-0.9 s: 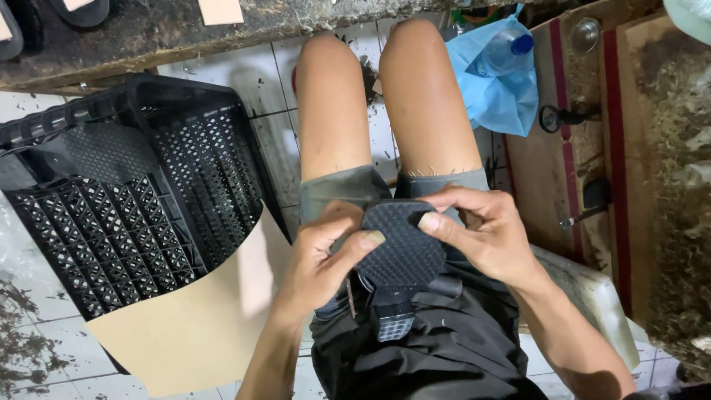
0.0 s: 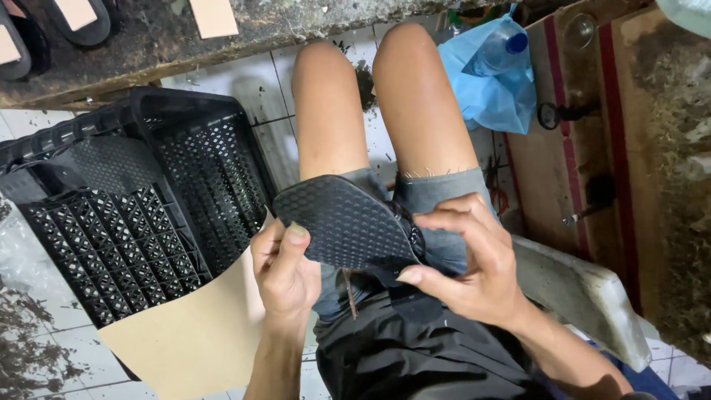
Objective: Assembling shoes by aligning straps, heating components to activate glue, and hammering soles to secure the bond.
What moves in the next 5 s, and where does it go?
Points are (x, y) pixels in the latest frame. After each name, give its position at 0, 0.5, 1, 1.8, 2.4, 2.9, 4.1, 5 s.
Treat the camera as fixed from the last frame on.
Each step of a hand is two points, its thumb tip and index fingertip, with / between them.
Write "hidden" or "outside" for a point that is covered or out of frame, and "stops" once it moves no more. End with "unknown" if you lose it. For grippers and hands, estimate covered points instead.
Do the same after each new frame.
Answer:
black strappy heeled sandal: (358, 236) (366, 241) (397, 233) (402, 215) (361, 216) (374, 217) (325, 238) (342, 242)
left hand: (305, 231)/(305, 255) (322, 246)/(308, 267) (342, 227)/(338, 221) (379, 225)/(366, 249) (331, 242)/(328, 265) (375, 263)/(342, 274) (356, 274)/(348, 260) (360, 287)/(337, 237)
right hand: (402, 265)/(418, 214) (402, 249)/(415, 231) (437, 218)/(444, 230) (452, 200)/(455, 216) (400, 260)/(432, 235) (431, 241)/(445, 245) (459, 317)/(431, 251) (446, 281)/(441, 281)

